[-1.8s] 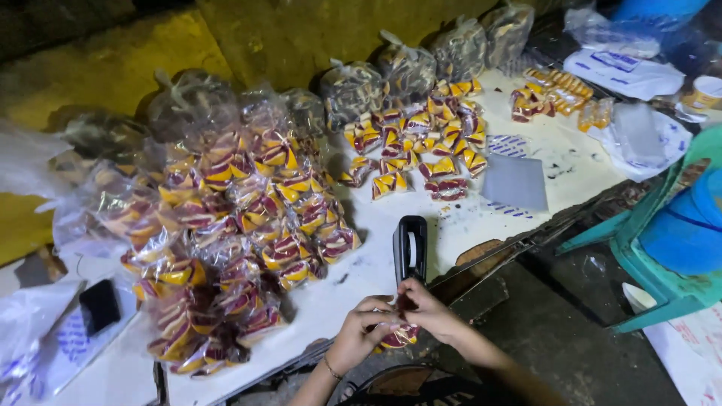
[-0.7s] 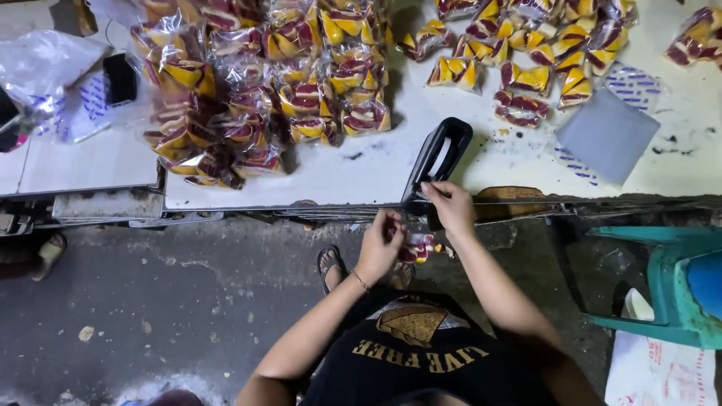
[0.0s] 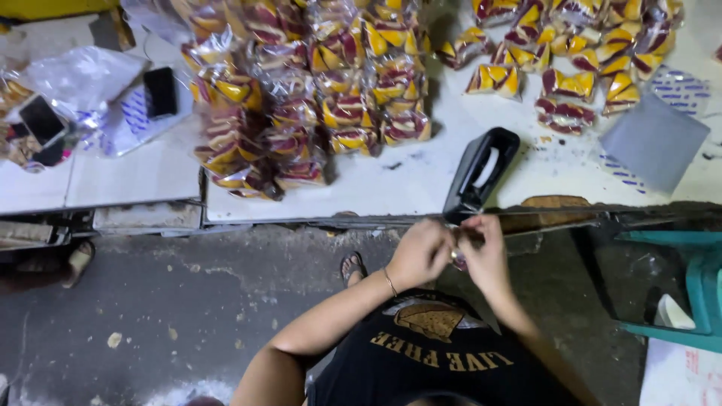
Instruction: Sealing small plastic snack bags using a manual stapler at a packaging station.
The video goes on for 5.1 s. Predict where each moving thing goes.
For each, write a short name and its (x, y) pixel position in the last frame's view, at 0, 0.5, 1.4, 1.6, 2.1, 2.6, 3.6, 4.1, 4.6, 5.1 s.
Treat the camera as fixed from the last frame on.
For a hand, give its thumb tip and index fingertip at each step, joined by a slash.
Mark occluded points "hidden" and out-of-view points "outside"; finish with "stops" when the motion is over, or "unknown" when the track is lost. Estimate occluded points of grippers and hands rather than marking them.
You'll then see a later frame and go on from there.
clear bag of yellow and purple snacks: hidden (348, 49) (336, 242) (374, 247) (429, 241) (444, 250) (406, 234) (403, 238) hidden hidden
clear bag of yellow and purple snacks: (354, 138) (354, 138) (354, 138) (354, 138) (354, 138) (354, 138) (354, 138) (354, 138) (355, 141) (445, 217)
left hand: (449, 245)/(450, 248) (370, 85)/(374, 73) (322, 220)/(318, 218) (366, 253)/(362, 236) (425, 240)/(427, 231) (433, 245)/(433, 237) (401, 212)/(400, 204) (399, 213)/(402, 201) (360, 123)/(346, 121) (453, 190)/(452, 187)
right hand: (462, 235)/(469, 223) (407, 127)/(452, 91) (333, 243)/(321, 230) (360, 227)/(363, 227) (430, 223)/(434, 207) (440, 242)/(444, 238) (468, 233)/(477, 235) (410, 232)/(412, 221) (480, 189)/(486, 167) (426, 200)/(426, 195)

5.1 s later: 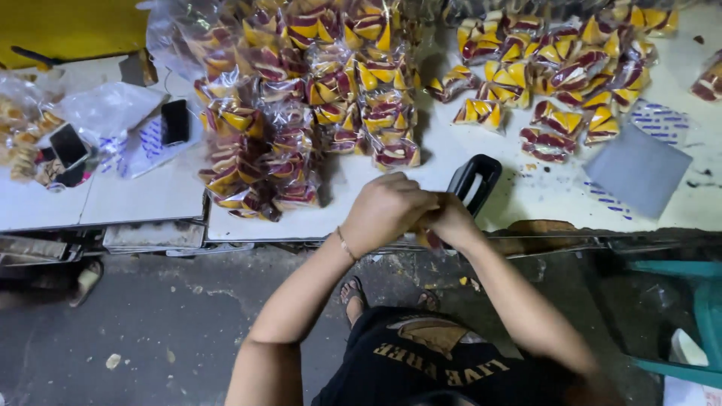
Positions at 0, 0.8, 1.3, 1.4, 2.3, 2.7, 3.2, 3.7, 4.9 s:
clear bag of yellow and purple snacks: (429, 235) (422, 278) (378, 278) (378, 281) (417, 299) (438, 276) (477, 290) hidden hidden
clear bag of yellow and purple snacks: (395, 152) (395, 152) (395, 152) (395, 152) (395, 152) (395, 152) (395, 152) (395, 152) (416, 282)
left hand: (432, 208)/(431, 205) (424, 245)/(420, 260) (382, 263)/(390, 263) (383, 266)/(386, 263) (422, 283)/(420, 275) (427, 261)/(428, 255) (470, 276)/(474, 269) (375, 169)/(362, 151) (418, 275)/(424, 270)
right hand: (414, 219)/(414, 215) (428, 260)/(428, 254) (394, 257)/(396, 251) (390, 261)/(394, 260) (424, 284)/(430, 292) (452, 239)/(456, 237) (480, 264)/(486, 238) (509, 204)/(505, 193) (435, 257)/(432, 250)

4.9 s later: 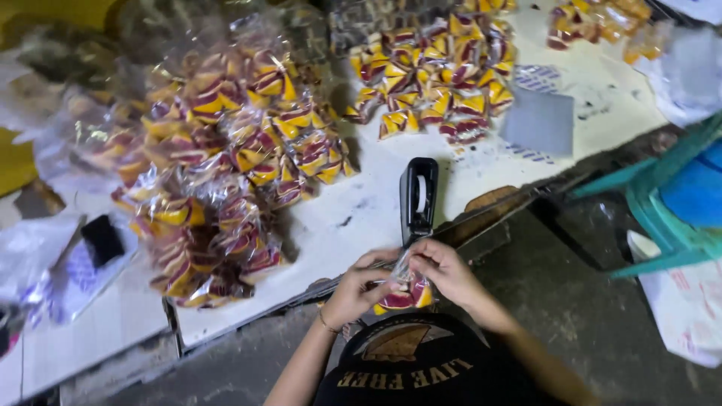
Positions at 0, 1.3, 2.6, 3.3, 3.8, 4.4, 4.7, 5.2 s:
clear bag of yellow and purple snacks: (404, 293) (425, 287) (324, 276) hidden hidden hidden hidden hidden
clear bag of yellow and purple snacks: hidden hidden hidden (343, 266) (433, 291) (464, 300) (443, 305) (416, 299)
left hand: (403, 287)/(406, 280) (408, 277)/(399, 271) (237, 234)/(216, 227) (328, 230)/(329, 231) (416, 259)/(418, 269) (459, 287)/(461, 283) (440, 300)/(432, 287) (404, 286)/(398, 282)
right hand: (410, 263)/(405, 256) (408, 230)/(414, 225) (332, 272)/(333, 260) (332, 257)/(336, 251) (433, 276)/(432, 271) (457, 280)/(457, 272) (448, 296)/(436, 289) (415, 266)/(432, 266)

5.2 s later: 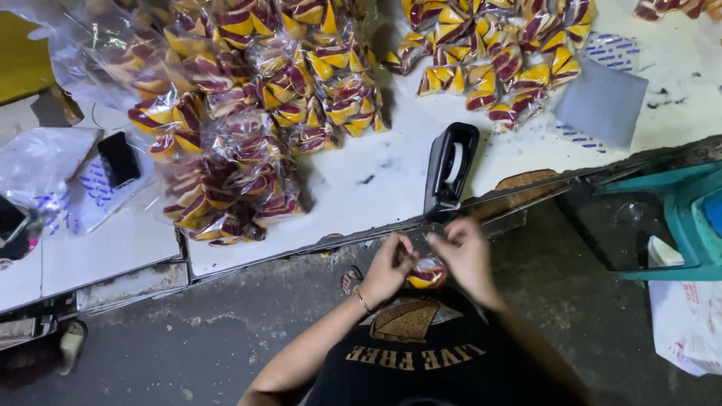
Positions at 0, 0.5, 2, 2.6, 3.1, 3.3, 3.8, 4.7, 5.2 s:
clear bag of yellow and purple snacks: (426, 272) (380, 251) hidden hidden hidden hidden hidden hidden hidden
clear bag of yellow and purple snacks: (197, 197) (197, 197) (412, 254) (475, 267) (456, 276) (449, 278) (390, 246) (432, 103) hidden
clear bag of yellow and purple snacks: hidden hidden (194, 172) (194, 172) (194, 172) (194, 172) (194, 172) (194, 172) (391, 246)
left hand: (417, 257)/(411, 252) (365, 233)/(361, 229) (400, 211)/(402, 219) (474, 257)/(474, 254) (448, 267)/(440, 267) (437, 256)/(428, 261) (376, 226)/(368, 227) (192, 186)/(164, 171) (382, 218)/(376, 210)
right hand: (431, 239)/(448, 241) (436, 227)/(442, 224) (409, 242)/(408, 239) (471, 246)/(473, 234) (452, 265)/(453, 266) (445, 252)/(451, 261) (446, 219)/(452, 215) (437, 153)/(463, 127) (376, 235)/(380, 233)

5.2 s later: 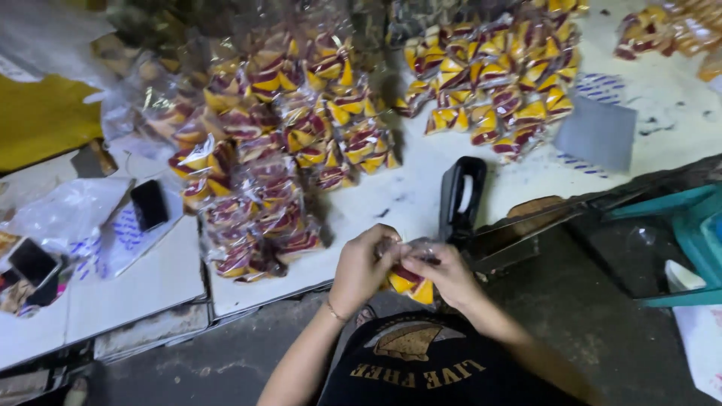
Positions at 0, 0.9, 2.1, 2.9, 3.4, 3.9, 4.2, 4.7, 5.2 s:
clear bag of yellow and purple snacks: (412, 279) (476, 299) (427, 316) (403, 313) (446, 293) (470, 278) (487, 277) (465, 219) hidden
left hand: (402, 250)/(396, 243) (468, 271)/(464, 273) (426, 304)/(431, 296) (402, 299)/(398, 299) (436, 274)/(430, 258) (452, 266)/(450, 252) (488, 280)/(493, 279) (361, 255)/(347, 240) (236, 246)/(231, 243)
right hand: (399, 267)/(402, 265) (483, 295)/(481, 289) (430, 304)/(434, 290) (406, 299)/(410, 300) (462, 219)/(470, 221) (482, 257)/(480, 250) (473, 262)/(476, 243) (477, 231)/(469, 212) (350, 249)/(345, 228)

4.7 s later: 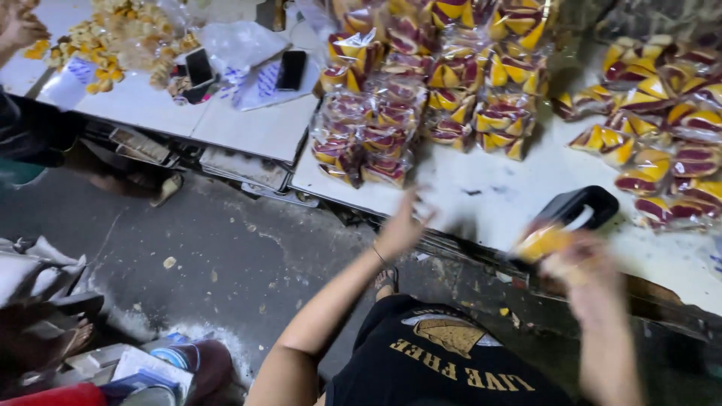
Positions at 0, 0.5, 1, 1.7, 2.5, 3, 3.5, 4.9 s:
clear bag of yellow and purple snacks: (337, 156) (344, 144) (398, 240) (460, 294) (504, 308) (496, 293) (459, 258) hidden
left hand: (432, 212)/(428, 192) (337, 138)/(335, 134) (421, 226)/(417, 226) (463, 284)/(479, 281) (495, 291)/(482, 290) (490, 274)/(480, 271) (459, 234)/(455, 221) (493, 282)/(500, 280)
right hand: (560, 262)/(565, 241) (427, 199)/(435, 179) (406, 242)/(405, 239) (470, 294)/(478, 284) (532, 264)/(545, 263) (518, 287)/(520, 285) (451, 267)/(467, 243) (499, 273)/(502, 264)

